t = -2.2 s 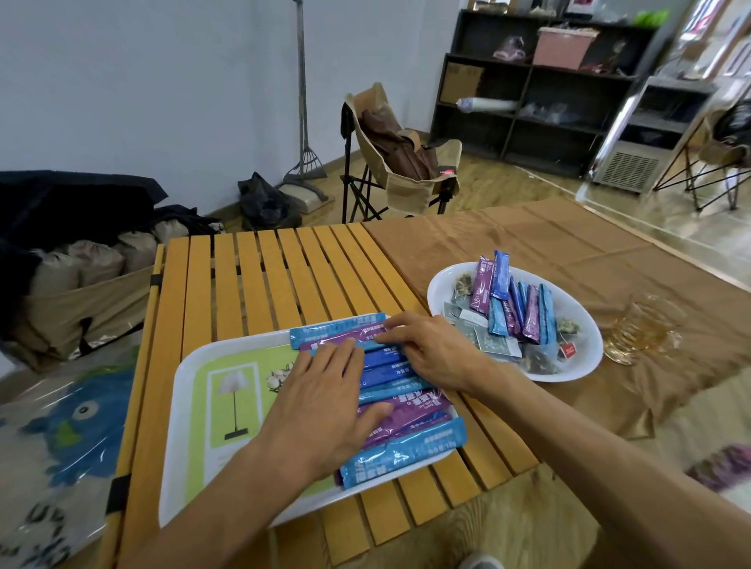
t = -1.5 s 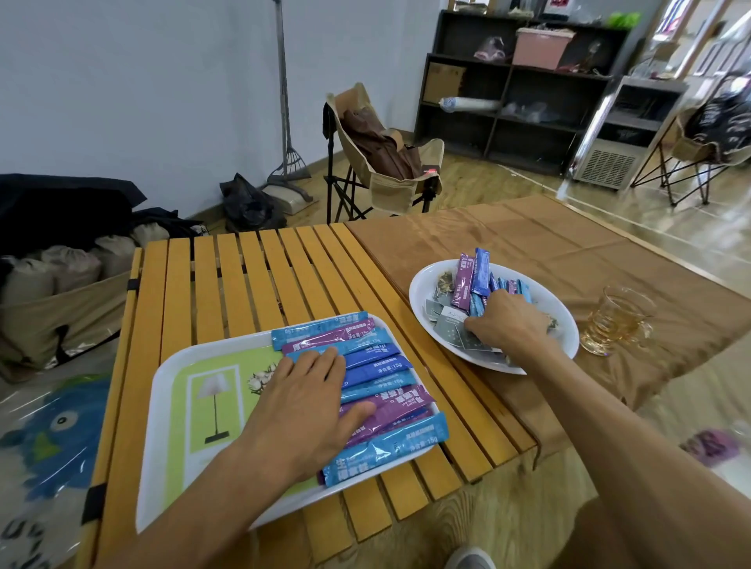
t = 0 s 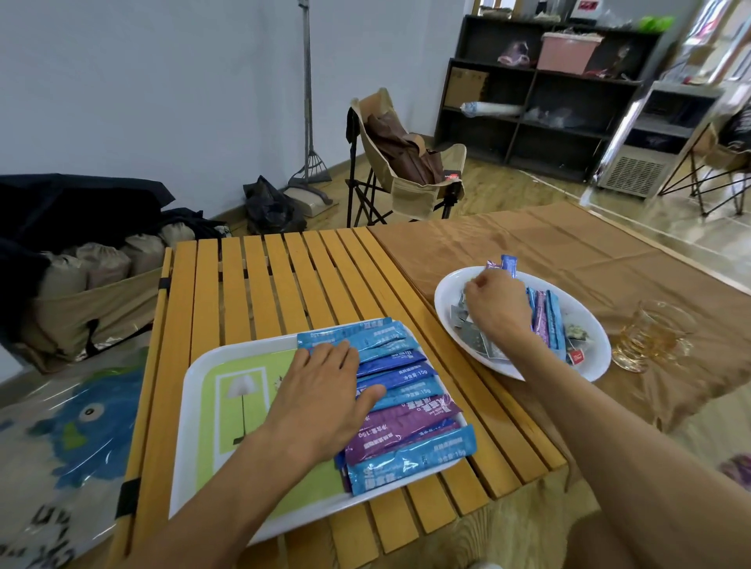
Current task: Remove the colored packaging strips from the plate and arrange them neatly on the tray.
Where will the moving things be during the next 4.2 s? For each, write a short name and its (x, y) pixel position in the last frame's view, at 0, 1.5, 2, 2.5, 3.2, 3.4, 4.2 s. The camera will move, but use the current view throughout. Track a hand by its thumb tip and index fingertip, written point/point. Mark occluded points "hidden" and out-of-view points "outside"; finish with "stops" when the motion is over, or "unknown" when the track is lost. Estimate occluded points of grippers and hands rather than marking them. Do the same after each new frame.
purple stick packet: (490, 269) (355, 329) stops
dark blue stick packet: (509, 265) (509, 265) (505, 276) (501, 270) (374, 322) (370, 321) (378, 334)
left hand: (386, 381)/(359, 343) (379, 372)/(352, 327) (377, 373)/(350, 332) (378, 374)/(351, 332) (381, 364)/(370, 341) (382, 368)/(364, 327) (381, 372)/(364, 338)
right hand: (475, 281)/(476, 294) (402, 306)/(389, 315) (505, 301)/(508, 297) (520, 304)/(515, 300) (411, 302)/(400, 309) (413, 300)/(402, 306) (523, 332)/(550, 330)

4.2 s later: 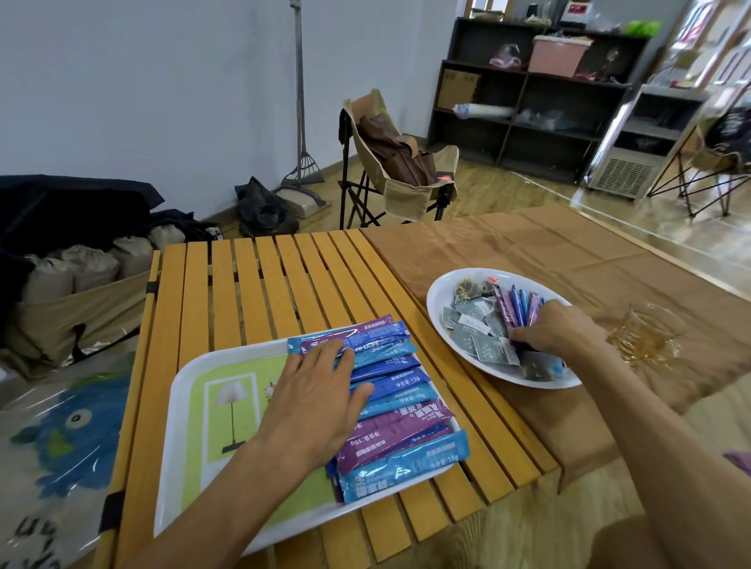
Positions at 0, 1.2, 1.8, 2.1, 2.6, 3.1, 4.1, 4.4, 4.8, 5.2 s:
purple stick packet: (534, 310) (376, 343) (379, 355) stops
purple stick packet: (506, 309) (506, 309) (503, 305) (501, 304) (402, 356) (395, 373) (395, 373) (395, 373) (395, 373) (398, 365)
dark blue stick packet: (516, 306) (516, 306) (516, 306) (516, 306) (516, 306) (516, 306) (494, 293) (451, 289) (412, 403) (421, 417)
left hand: (372, 377)/(355, 342) (363, 369)/(358, 349) (368, 369)/(363, 342) (370, 372)/(364, 346) (378, 359)/(363, 344) (390, 387)/(385, 354) (397, 396)/(392, 358) (393, 385)/(384, 361) (396, 390)/(389, 369) (409, 409)/(403, 379)
right hand: (515, 334)/(542, 332) (408, 326)/(403, 327) (493, 303)/(492, 311) (517, 324)/(524, 327) (432, 338)/(427, 344) (460, 310)/(464, 325) (502, 297)/(494, 302) (456, 298)/(468, 305) (423, 390)/(417, 384) (437, 375)/(431, 369)

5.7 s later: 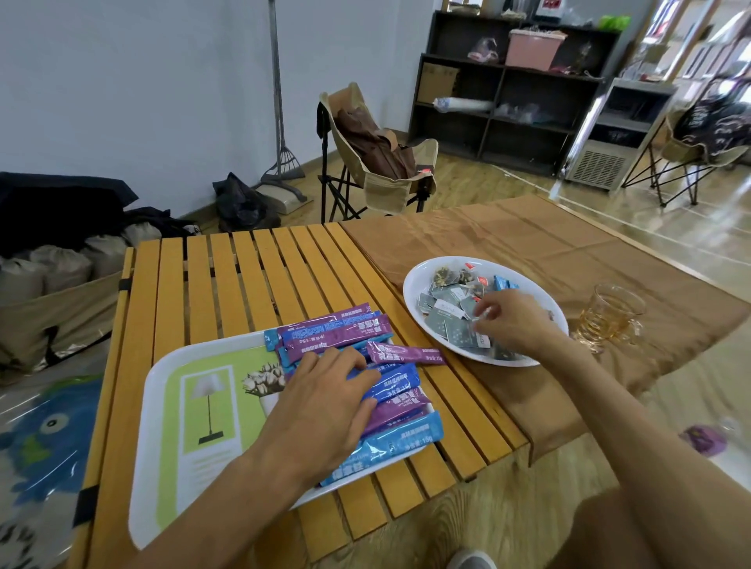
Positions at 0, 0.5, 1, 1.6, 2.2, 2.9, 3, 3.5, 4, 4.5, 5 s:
purple stick packet: (405, 354) (388, 345) (351, 354) (360, 365) stops
light blue stick packet: (513, 306) (513, 306) (513, 306) (510, 299) (403, 291) (361, 384) (361, 383) (374, 386) stops
light blue stick packet: (502, 284) (502, 284) (502, 284) (502, 284) (502, 284) (502, 284) (502, 284) (500, 290) (507, 267) (335, 333) (344, 340)
left hand: (389, 401)/(387, 367) (386, 393)/(387, 366) (350, 354)/(326, 357) (370, 378)/(366, 352) (366, 346)/(358, 330) (339, 374)/(333, 377) (343, 372)/(334, 364) (373, 390)/(368, 360) (388, 407)/(376, 356) (372, 396)/(368, 359) (363, 387)/(342, 332)
right hand: (474, 324)/(473, 321) (408, 349)/(404, 336) (364, 355)/(356, 331) (518, 321)/(524, 315) (409, 297)/(411, 294) (389, 362)/(412, 372) (387, 361)/(412, 369) (506, 308)/(511, 319) (523, 297)/(517, 299) (370, 325)/(371, 318) (379, 327)/(376, 316)

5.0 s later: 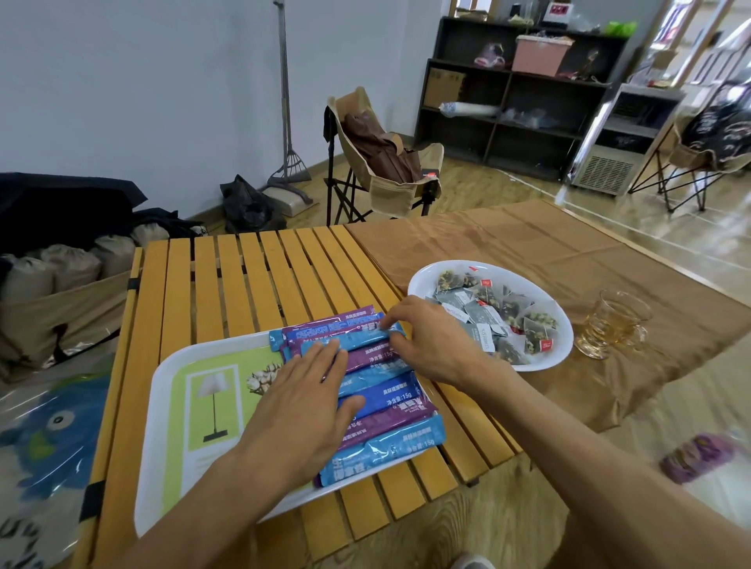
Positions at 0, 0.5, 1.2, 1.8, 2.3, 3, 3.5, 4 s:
white and green tray: (279, 419) (279, 419) (279, 419) (279, 419) (283, 417) (277, 435) (331, 409) (336, 405)
light blue stick packet: (349, 340) (284, 327) stops
left hand: (366, 388)/(346, 333) (359, 368)/(332, 318) (360, 367)/(316, 314) (358, 371)/(317, 318) (310, 339)/(298, 317) (231, 378)/(232, 363) (266, 393)/(245, 391) (265, 393)/(240, 385)
right hand: (383, 329)/(380, 318) (399, 299)/(391, 290) (373, 321)/(369, 327) (368, 328)/(368, 307) (374, 406)/(374, 376) (350, 450)/(355, 468) (403, 365)/(393, 362) (399, 355)/(394, 351)

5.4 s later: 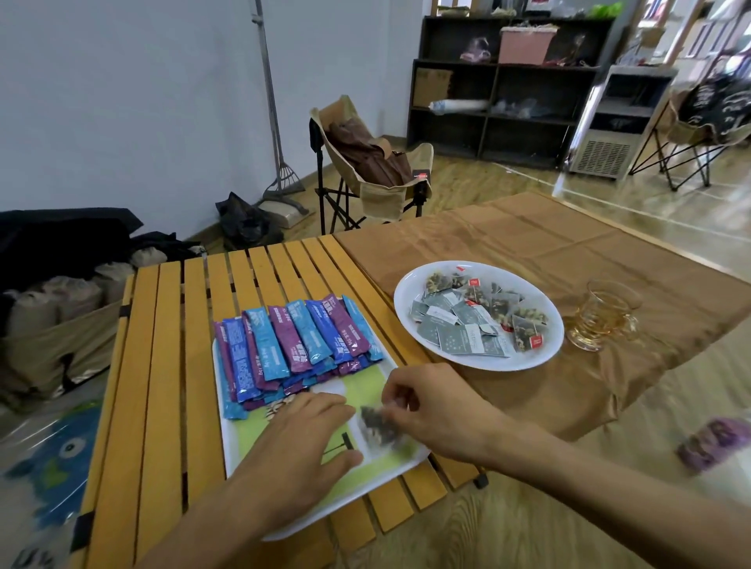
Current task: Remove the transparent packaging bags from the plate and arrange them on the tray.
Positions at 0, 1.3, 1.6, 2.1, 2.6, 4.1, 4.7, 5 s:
clear pyramid tea bag: (380, 424) (395, 446) (385, 456) (387, 455) (390, 446) (402, 442) stops
clear pyramid tea bag: (527, 336) (518, 327) (479, 328) (381, 413) (400, 423) (400, 414) stops
clear pyramid tea bag: (532, 317) (532, 317) (532, 317) (532, 317) (532, 317) (461, 316) (406, 306) (341, 357)
left hand: (368, 446)/(364, 399) (377, 431)/(400, 419) (368, 430)/(387, 439) (368, 443)/(359, 449) (393, 440)/(371, 452) (394, 427)/(402, 395) (362, 401)/(373, 375) (294, 364)/(318, 354)
right hand: (378, 404)/(384, 408) (527, 323)/(524, 329) (477, 320)/(489, 328) (396, 404)/(378, 382) (408, 408)/(390, 406) (466, 309)/(469, 314) (408, 281)/(404, 283) (351, 321)/(350, 322)

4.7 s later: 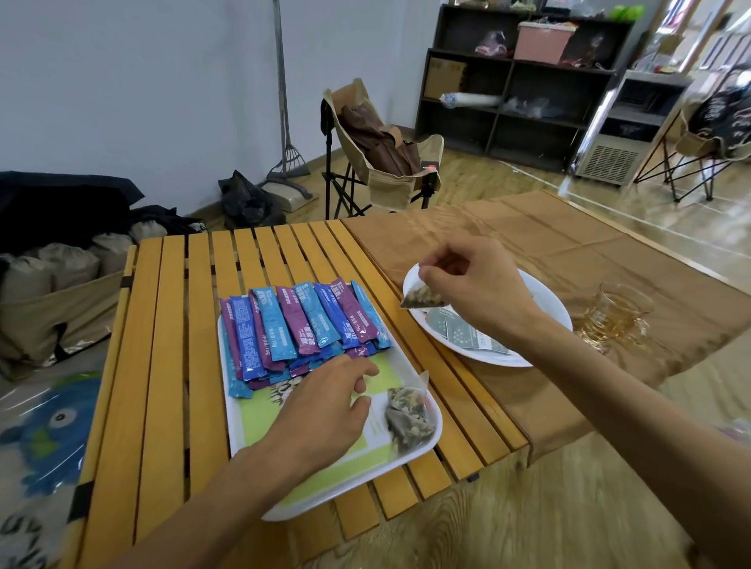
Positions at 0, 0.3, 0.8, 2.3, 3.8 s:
clear pyramid tea bag: (422, 294) (355, 342) (326, 393) (387, 432) (384, 437)
clear pyramid tea bag: hidden (529, 319) (529, 319) (528, 316) (370, 369)
left hand: (371, 388)/(383, 363) (304, 346)/(329, 337) (328, 381)/(335, 373) (387, 431)/(365, 439) (332, 369)/(341, 363)
right hand: (427, 269)/(423, 271) (369, 305)/(368, 306) (420, 329)/(411, 336) (552, 309)/(542, 315) (399, 325)/(390, 331)

